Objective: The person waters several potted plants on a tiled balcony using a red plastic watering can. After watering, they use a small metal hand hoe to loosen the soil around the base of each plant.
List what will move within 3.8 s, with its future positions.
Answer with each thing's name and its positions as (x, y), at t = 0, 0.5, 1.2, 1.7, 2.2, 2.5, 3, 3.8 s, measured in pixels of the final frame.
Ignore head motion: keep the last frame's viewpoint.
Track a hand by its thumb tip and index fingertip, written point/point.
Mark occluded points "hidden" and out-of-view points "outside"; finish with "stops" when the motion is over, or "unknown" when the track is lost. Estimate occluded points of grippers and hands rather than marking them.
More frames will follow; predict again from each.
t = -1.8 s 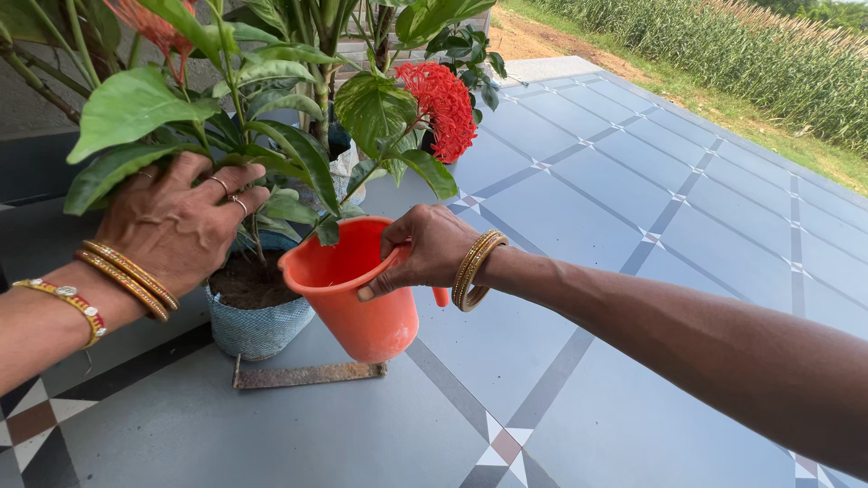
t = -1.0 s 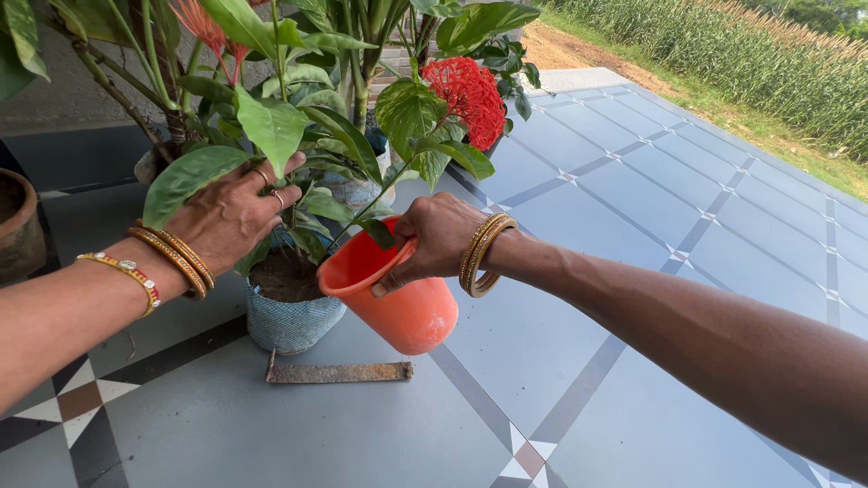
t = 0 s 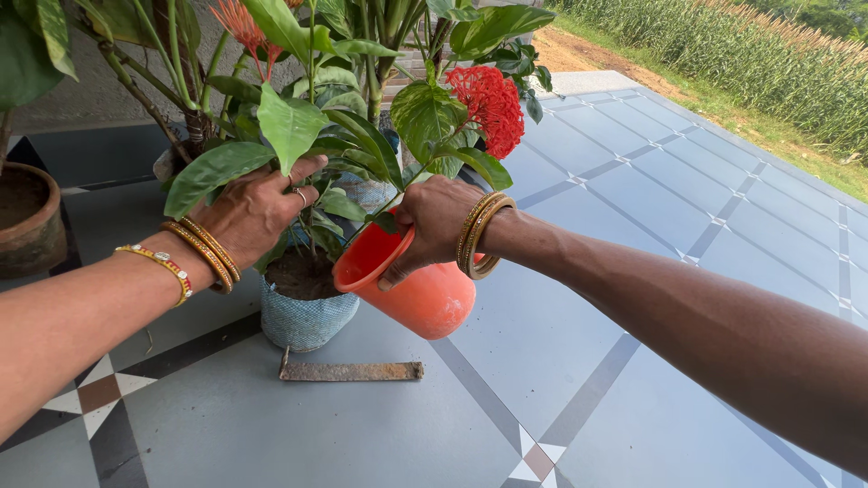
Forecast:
red plastic mug: (407, 277) (411, 266) (413, 247) (412, 243) (416, 242) (415, 241) (413, 238) (412, 233)
left hand: (281, 205)/(307, 198) (282, 201)/(308, 194) (289, 197)/(309, 194) (303, 197)/(304, 198) (301, 198)/(311, 197) (301, 198)/(316, 193) (312, 203)/(305, 206) (312, 201)/(310, 205)
right hand: (390, 296)/(416, 240) (396, 280)/(438, 235) (399, 256)/(431, 205) (399, 251)/(427, 198) (400, 249)/(427, 199) (399, 248)/(428, 197) (397, 247)/(431, 195) (392, 240)/(419, 189)

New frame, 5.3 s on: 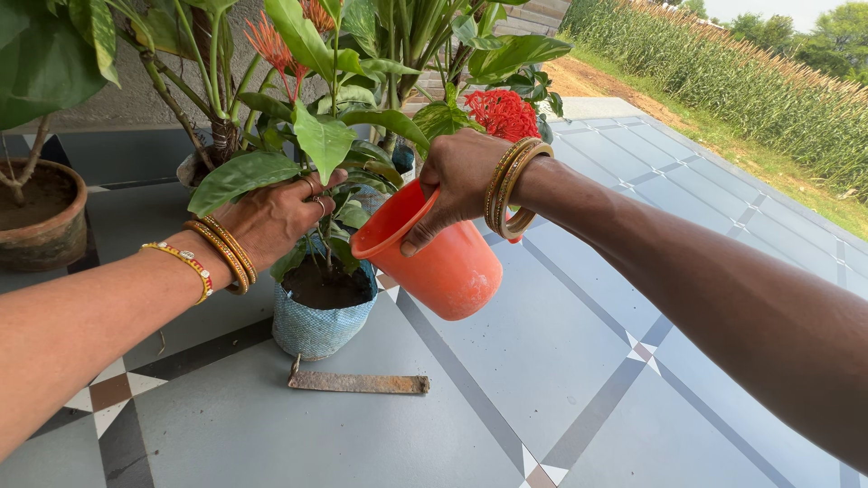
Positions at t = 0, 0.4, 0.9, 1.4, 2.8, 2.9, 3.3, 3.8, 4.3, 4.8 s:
red plastic mug: (429, 251) (429, 241) (427, 238) (423, 233) (468, 291) (470, 291) (471, 297) (463, 298) (475, 295) (475, 312)
left hand: (308, 212)/(319, 208) (308, 218)/(316, 213) (314, 221)/(315, 218) (305, 220)/(328, 208) (314, 264)/(341, 248) (309, 280)/(344, 268) (328, 370)/(346, 358) (343, 328)/(368, 316) (333, 332)/(357, 318) (331, 264)/(380, 245)
right hand: (417, 256)/(447, 214) (416, 248)/(453, 205) (413, 246)/(448, 202) (415, 236)/(449, 196) (442, 316)/(455, 284) (442, 315)/(455, 283) (454, 319)/(472, 293) (433, 322)/(456, 310) (456, 346)/(455, 304) (372, 379)/(367, 360)

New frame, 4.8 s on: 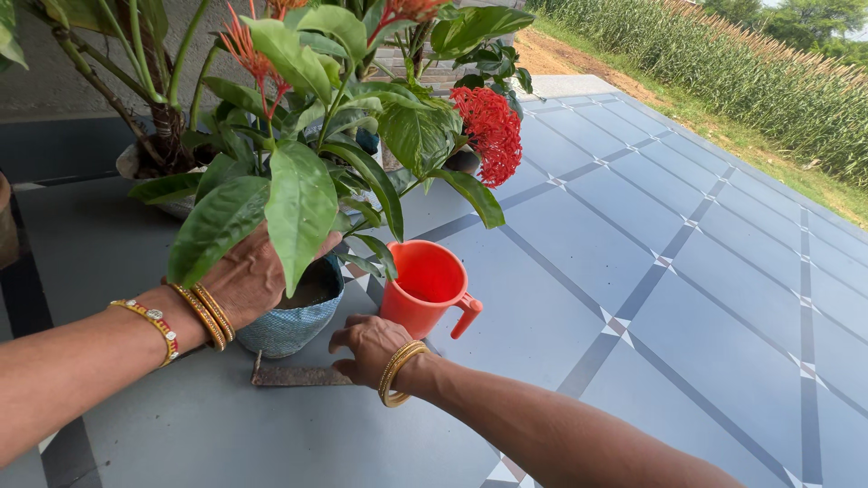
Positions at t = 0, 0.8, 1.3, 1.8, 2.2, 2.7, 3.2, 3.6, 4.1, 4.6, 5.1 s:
rusty flat metal hand hoe: (320, 377) (336, 364) (346, 356) (346, 299) (316, 324) (327, 320) (357, 328) (368, 308) (374, 250) (327, 245) (319, 264)
left hand: (286, 254)/(338, 232) (290, 254)/(316, 236) (280, 258)/(298, 243) (329, 283)/(313, 260) (329, 281)/(327, 272) (345, 276)/(329, 257) (361, 311)/(354, 300) (367, 278)/(355, 276) (316, 198)/(308, 203) (302, 192)/(289, 191) (300, 193)/(288, 195)
right hand: (340, 370)/(335, 351) (275, 378)/(276, 368) (373, 294)/(354, 281) (387, 219)/(387, 215) (375, 216)/(390, 215) (362, 247)/(377, 218) (364, 281)/(370, 283) (386, 257)/(390, 264) (409, 188)/(411, 210) (345, 233)/(342, 216) (334, 242)/(337, 224)

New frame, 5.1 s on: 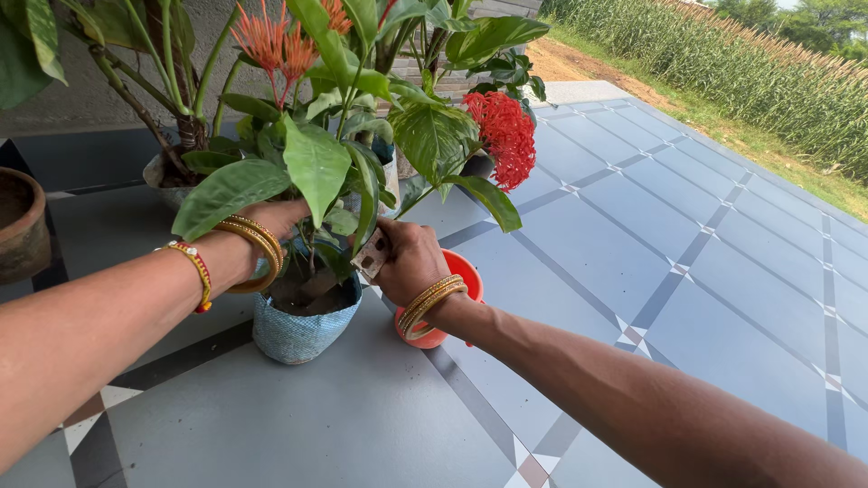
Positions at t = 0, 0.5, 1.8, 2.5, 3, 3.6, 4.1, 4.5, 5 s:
rusty flat metal hand hoe: (340, 271) (336, 268) (349, 276) (330, 271) (324, 278) (354, 273) (342, 271) (340, 278) (334, 275)
left hand: (320, 197)/(307, 199) (327, 197)/(310, 205) (330, 194)/(311, 198) (327, 199)/(320, 210) (335, 199)/(317, 219) (333, 199)/(319, 210) (330, 200)/(323, 193) (331, 199)/(330, 198) (330, 197)/(320, 191)
right hand: (353, 248)/(356, 230) (346, 247)/(344, 238) (356, 255)/(356, 248) (331, 251)/(327, 236) (339, 266)/(324, 245) (356, 260)/(355, 250) (341, 256)/(339, 248) (347, 259)/(334, 249) (335, 256)/(334, 246)

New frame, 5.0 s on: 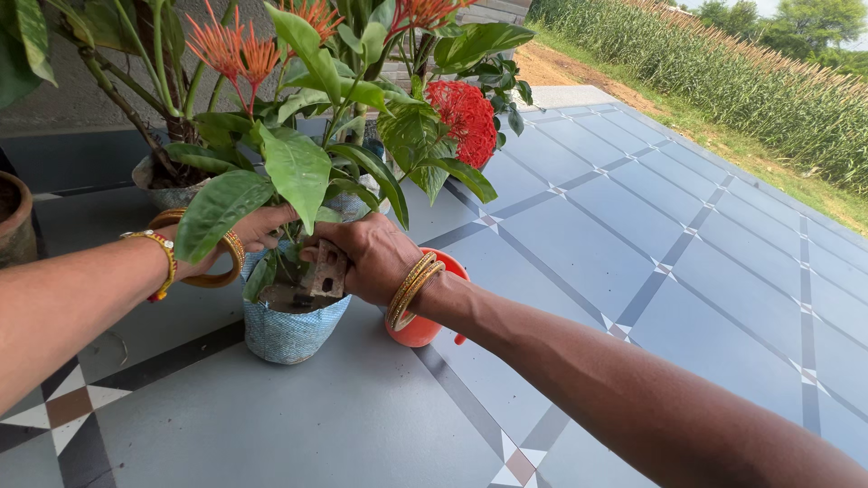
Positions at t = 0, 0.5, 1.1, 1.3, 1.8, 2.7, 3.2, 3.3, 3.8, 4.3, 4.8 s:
rusty flat metal hand hoe: (313, 277) (327, 278) (317, 274) (315, 262) (333, 274) (343, 301) (325, 292) (319, 288) (317, 285) (311, 288) (312, 368)
left hand: (310, 200)/(301, 195) (315, 203)/(307, 209) (318, 208)/(315, 209) (319, 208)/(309, 222) (326, 209)/(319, 220) (317, 212)/(311, 212) (318, 219)/(297, 232) (316, 222)/(292, 235) (290, 236)/(323, 217) (313, 217)/(285, 232) (317, 218)/(272, 242)
right hand: (315, 258)/(313, 249) (330, 257)/(332, 254) (318, 252)/(319, 243) (318, 243)/(318, 232) (335, 251)/(337, 244) (349, 295)/(332, 290) (336, 283)/(322, 276) (320, 283)/(322, 271) (322, 275)/(320, 265) (319, 286)/(310, 266) (303, 375)/(289, 344)

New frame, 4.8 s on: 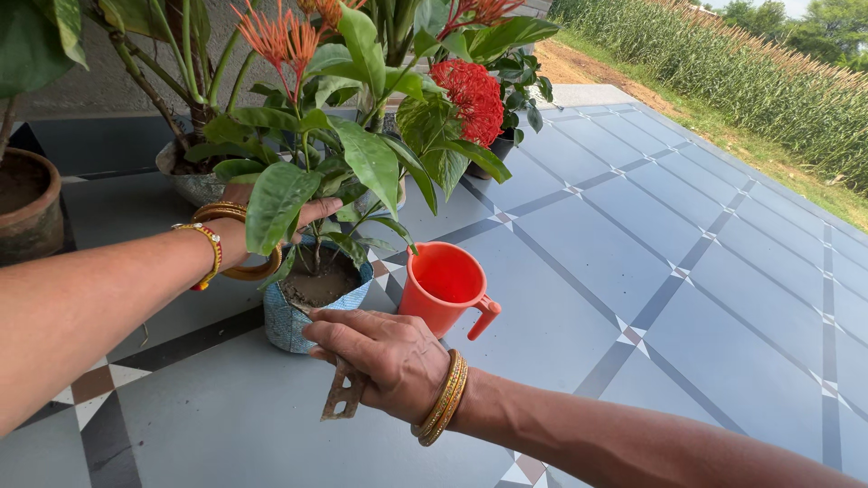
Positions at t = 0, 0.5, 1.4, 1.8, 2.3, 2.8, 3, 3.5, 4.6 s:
rusty flat metal hand hoe: (334, 355) (377, 328) (385, 266) (370, 278) (348, 319) (331, 312) (329, 328) (342, 324) (290, 347)
flowering plant in blue woven bag: (315, 256) (315, 256) (318, 252) (314, 253) (315, 251) (318, 257) (318, 257) (320, 255) (296, 256)
left hand: (336, 210)/(292, 232) (338, 209)/(300, 226) (333, 218)/(315, 230) (319, 229)/(310, 217) (285, 203)/(276, 210) (258, 249)/(243, 262) (255, 265)/(235, 273) (278, 264)/(251, 288) (260, 235)/(237, 240)
right hand: (324, 361)/(312, 331) (368, 333)/(357, 307) (428, 217)/(425, 223) (435, 225)/(431, 235) (408, 264)/(390, 282) (393, 276)/(390, 292) (384, 283)/(383, 298) (382, 272)/(386, 289) (361, 254)/(341, 266)

